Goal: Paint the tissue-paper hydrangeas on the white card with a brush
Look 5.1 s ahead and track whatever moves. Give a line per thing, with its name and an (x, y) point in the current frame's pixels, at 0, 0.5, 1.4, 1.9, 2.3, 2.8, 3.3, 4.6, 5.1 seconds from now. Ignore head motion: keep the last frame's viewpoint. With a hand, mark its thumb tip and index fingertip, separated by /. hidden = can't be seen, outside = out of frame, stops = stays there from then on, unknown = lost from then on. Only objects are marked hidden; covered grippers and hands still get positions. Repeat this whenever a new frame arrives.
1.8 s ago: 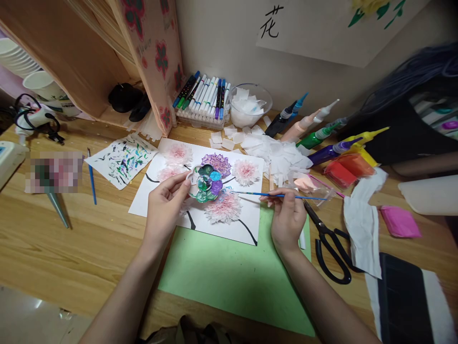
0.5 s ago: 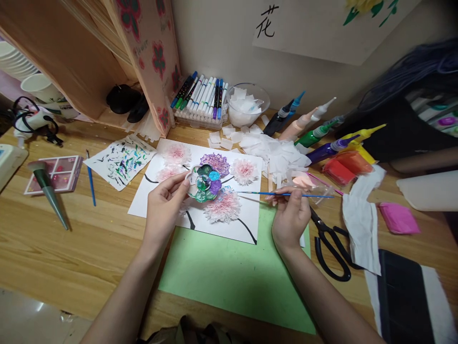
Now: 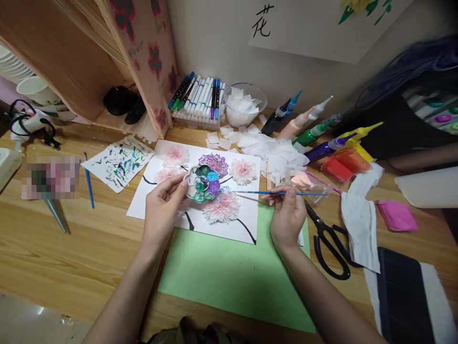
long blue paintbrush: (279, 193) (268, 201) (274, 193) (272, 194) (272, 194) (270, 194) (271, 194) (279, 195) (262, 182)
left hand: (189, 181)/(188, 173) (193, 183)/(192, 175) (186, 180)/(185, 173) (185, 180)/(185, 172) (187, 179)/(185, 173) (186, 179)/(185, 173) (186, 179)/(185, 172) (186, 179)/(185, 172) (180, 179)/(182, 173)
right hand: (294, 188)/(274, 192) (274, 204)/(258, 200) (280, 191)/(273, 191) (276, 192)/(271, 194) (279, 191)/(272, 193) (275, 191)/(267, 192) (276, 190)/(268, 193) (286, 193)/(274, 194) (256, 180)/(239, 183)

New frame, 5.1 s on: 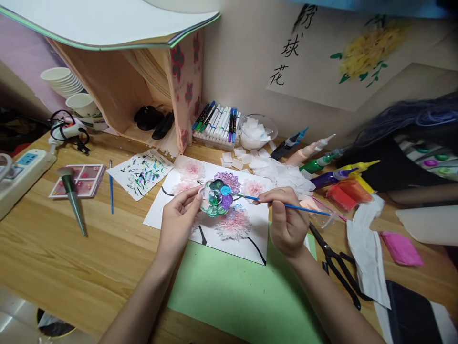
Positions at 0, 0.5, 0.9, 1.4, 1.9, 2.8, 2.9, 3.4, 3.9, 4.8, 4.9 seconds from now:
long blue paintbrush: (283, 204) (274, 181) (273, 180) (258, 184) (260, 184) (271, 184) (285, 183) (296, 189) (259, 186) (263, 186) (265, 185)
right hand: (277, 201)/(261, 203) (268, 179)/(254, 187) (274, 172)/(263, 186) (257, 179)/(251, 191) (258, 178)/(252, 189) (269, 178)/(258, 194) (285, 177)/(265, 189) (288, 182)/(267, 189) (256, 182)/(249, 196) (260, 181)/(253, 195) (261, 181)/(253, 194)

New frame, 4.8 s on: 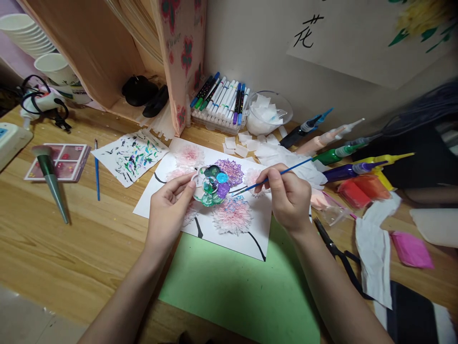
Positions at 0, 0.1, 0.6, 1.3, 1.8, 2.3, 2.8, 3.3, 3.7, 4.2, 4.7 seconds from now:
long blue paintbrush: (272, 178) (275, 177) (322, 181) (286, 182) (273, 183) (280, 182) (297, 181) (276, 181) (271, 181) (323, 185) (314, 182)
right hand: (270, 172)/(259, 188) (271, 172)/(259, 187) (317, 174)/(282, 183) (283, 176)/(267, 191) (265, 179)/(254, 192) (277, 177)/(260, 188) (296, 177)/(269, 183) (272, 175)/(260, 194) (265, 177)/(256, 194) (322, 178)/(286, 185) (319, 174)/(283, 187)

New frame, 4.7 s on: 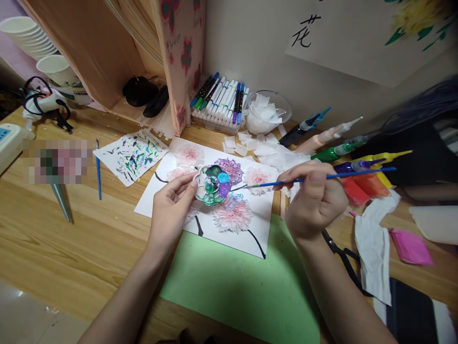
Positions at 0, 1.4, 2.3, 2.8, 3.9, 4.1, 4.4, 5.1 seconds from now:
long blue paintbrush: (311, 179) (276, 175) (275, 174) (273, 172) (275, 172) (277, 172) (275, 173) (309, 174)
right hand: (316, 170)/(281, 184) (277, 169)/(265, 185) (283, 162)/(265, 175) (282, 162)/(265, 174) (286, 160)/(268, 173) (286, 159)/(268, 174) (286, 159)/(269, 174) (314, 165)/(283, 173)

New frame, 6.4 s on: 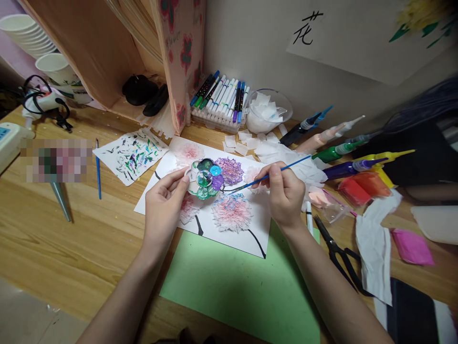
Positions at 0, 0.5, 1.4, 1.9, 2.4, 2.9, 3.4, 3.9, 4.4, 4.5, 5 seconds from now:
flower-shaped paint palette: (205, 180) (209, 182) (209, 182) (209, 183) (209, 183) (209, 183) (213, 185) (207, 180) stops
long blue paintbrush: (270, 175) (301, 174) (275, 176) (270, 177) (272, 176) (283, 178) (292, 178) (274, 175) (271, 176) stops
left hand: (192, 176)/(190, 169) (196, 177)/(195, 171) (196, 177)/(194, 171) (196, 178)/(195, 170) (196, 178)/(195, 171) (196, 178)/(195, 171) (201, 179)/(199, 173) (194, 176)/(192, 170) stops
right hand: (275, 167)/(258, 179) (305, 167)/(276, 174) (275, 170)/(259, 185) (274, 169)/(261, 184) (274, 171)/(259, 185) (293, 170)/(268, 182) (288, 173)/(264, 179) (279, 167)/(261, 180) (273, 170)/(256, 182) (268, 171)/(254, 185) (268, 170)/(252, 182)

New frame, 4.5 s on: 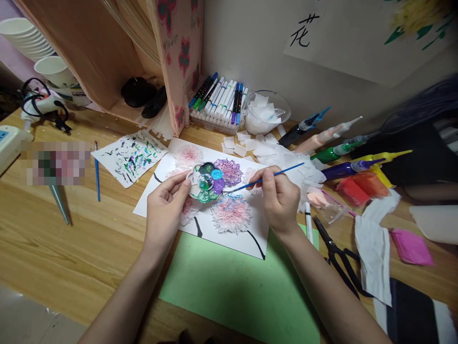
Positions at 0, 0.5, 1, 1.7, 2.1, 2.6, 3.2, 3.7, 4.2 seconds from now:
long blue paintbrush: (265, 179) (267, 179) (265, 176) (296, 178) (269, 178) (262, 178) (267, 178) (264, 177) (260, 179)
right hand: (267, 173)/(252, 186) (266, 172)/(251, 183) (266, 169)/(251, 179) (295, 171)/(269, 177) (273, 169)/(256, 180) (266, 171)/(253, 184) (271, 171)/(256, 185) (267, 171)/(254, 184) (264, 172)/(252, 185)

